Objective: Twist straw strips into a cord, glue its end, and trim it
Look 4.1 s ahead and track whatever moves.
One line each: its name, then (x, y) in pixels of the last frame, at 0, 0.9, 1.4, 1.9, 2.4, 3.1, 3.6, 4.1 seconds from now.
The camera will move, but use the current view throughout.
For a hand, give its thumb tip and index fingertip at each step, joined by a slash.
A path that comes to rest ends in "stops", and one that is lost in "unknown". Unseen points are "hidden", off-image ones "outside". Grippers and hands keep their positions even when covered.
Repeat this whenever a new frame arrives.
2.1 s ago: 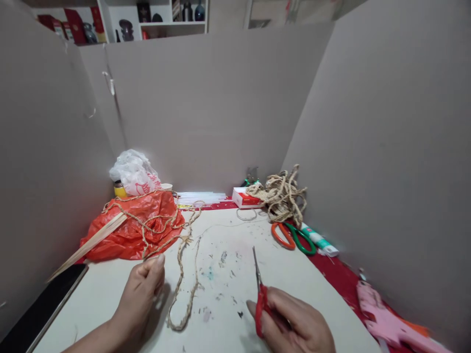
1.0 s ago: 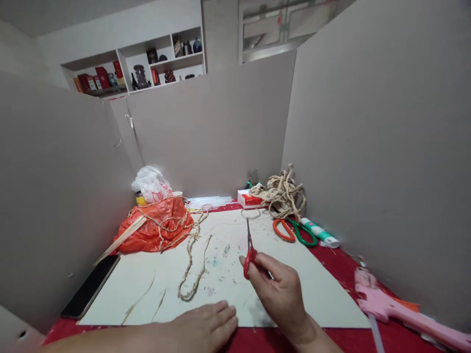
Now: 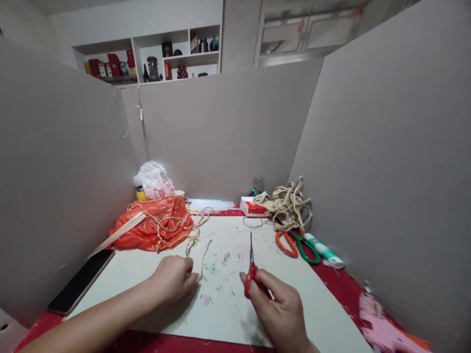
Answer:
small red-handled scissors: (251, 268) hidden hidden (253, 281) (260, 262) (257, 256) (245, 244) (322, 234)
twisted straw cord: (190, 250) (190, 250) (190, 250) (190, 250) (210, 263) (219, 270) (213, 248) (217, 246)
left hand: (191, 275)/(192, 275) outside (153, 342)/(153, 298) (138, 326)/(141, 324) (214, 267)/(208, 270) (226, 256)/(231, 262) (221, 253)/(229, 254) (223, 248)/(222, 255)

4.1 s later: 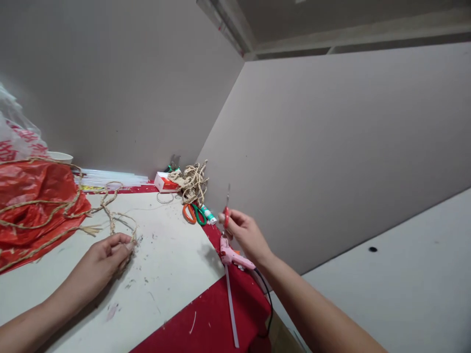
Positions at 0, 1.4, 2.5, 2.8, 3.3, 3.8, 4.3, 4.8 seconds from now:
small red-handled scissors: (227, 211) (225, 220) (141, 212) (138, 216) (138, 220) (140, 219) (132, 232) (130, 234)
twisted straw cord: (127, 240) (126, 239) (122, 255) (123, 255) (123, 254) (120, 261) (107, 258) (112, 259)
pink hot glue gun: (234, 257) (221, 228) (221, 236) stops
left hand: (137, 243)/(134, 249) (139, 246)/(136, 254) (117, 225)/(117, 225) (120, 224)/(120, 219) (130, 229)/(130, 227) (127, 233)/(126, 234) (111, 225)/(108, 221) (113, 226)/(110, 223)
right hand: (218, 217)/(224, 228) (227, 225)/(224, 227) (134, 214)/(137, 224) (132, 220)/(132, 227) (129, 228)/(134, 232) (130, 229)/(135, 233) (133, 240)/(143, 242) (134, 240)/(140, 241)

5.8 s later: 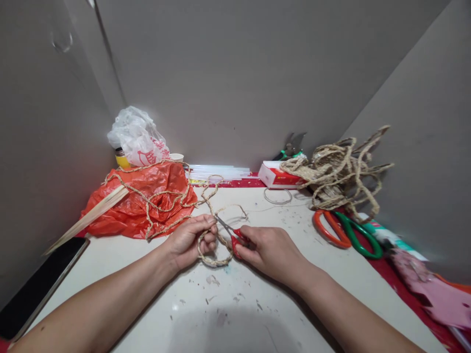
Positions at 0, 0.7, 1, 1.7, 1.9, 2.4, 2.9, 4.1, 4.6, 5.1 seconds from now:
small red-handled scissors: (232, 232) (234, 233) (246, 217) (260, 209) (264, 208) (280, 200) (290, 195) (260, 210) (232, 234) (233, 234)
twisted straw cord: (210, 261) (211, 259) (216, 257) (231, 243) (231, 246) (228, 256) (233, 235) (226, 232) (215, 222) (214, 217)
left hand: (216, 223)/(211, 226) (216, 223)/(211, 225) (214, 218)/(216, 220) (241, 239)/(243, 240) (241, 240)/(245, 245) (233, 244)/(244, 257) (236, 242)/(231, 233) (231, 234)/(235, 244) (218, 222)/(219, 229) (218, 222)/(220, 231)
right hand: (238, 243)/(246, 247) (240, 241)/(248, 250) (242, 227)/(258, 241) (250, 214)/(255, 228) (251, 213)/(258, 226) (261, 207)/(268, 219) (273, 200)/(278, 215) (252, 208)/(267, 226) (240, 246)/(248, 250) (239, 242)/(247, 247)

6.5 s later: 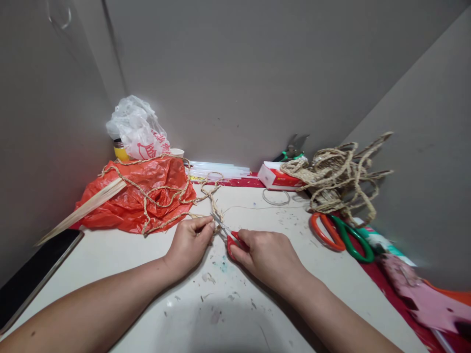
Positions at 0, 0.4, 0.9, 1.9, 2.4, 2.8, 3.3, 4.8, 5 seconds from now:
small red-handled scissors: (230, 234) (230, 233) (228, 234) (255, 209) (265, 206) (274, 203) (229, 232) stops
twisted straw cord: (215, 216) (216, 215) (217, 217) (225, 221) (238, 232) (239, 228) (213, 218) stops
left hand: (215, 224)/(214, 241) (215, 221)/(217, 237) (216, 222)/(218, 235) (224, 226)/(226, 219) (234, 235)/(239, 247) (236, 236)/(233, 241) (215, 219)/(213, 223) (213, 213)/(216, 214) (214, 213)/(214, 215)
right hand: (234, 244)/(243, 250) (236, 242)/(243, 249) (234, 243)/(243, 252) (246, 213)/(244, 224) (252, 213)/(251, 223) (259, 211)/(254, 218) (234, 240)/(246, 252) (235, 240)/(243, 243) (233, 242)/(242, 242)

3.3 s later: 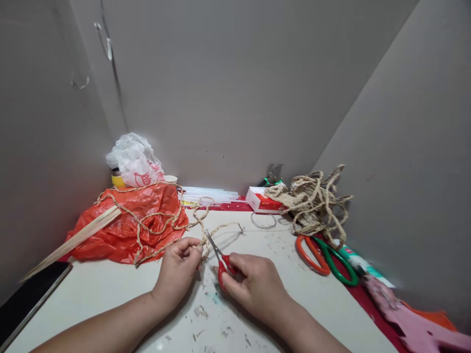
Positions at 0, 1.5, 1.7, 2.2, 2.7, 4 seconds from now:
small red-handled scissors: (220, 259) (220, 256) (219, 257) (219, 257) (220, 258) (261, 231)
twisted straw cord: (204, 245) (205, 245) (204, 245) (205, 256) (202, 259) (220, 259)
left hand: (206, 246)/(205, 251) (204, 239)/(207, 241) (205, 240)/(206, 242) (209, 246)/(210, 243) (209, 249)/(210, 246) (223, 268)/(226, 265)
right hand: (225, 268)/(237, 280) (226, 267)/(234, 271) (225, 270)/(234, 269) (225, 268)/(234, 272) (226, 268)/(233, 273) (246, 232)/(252, 249)

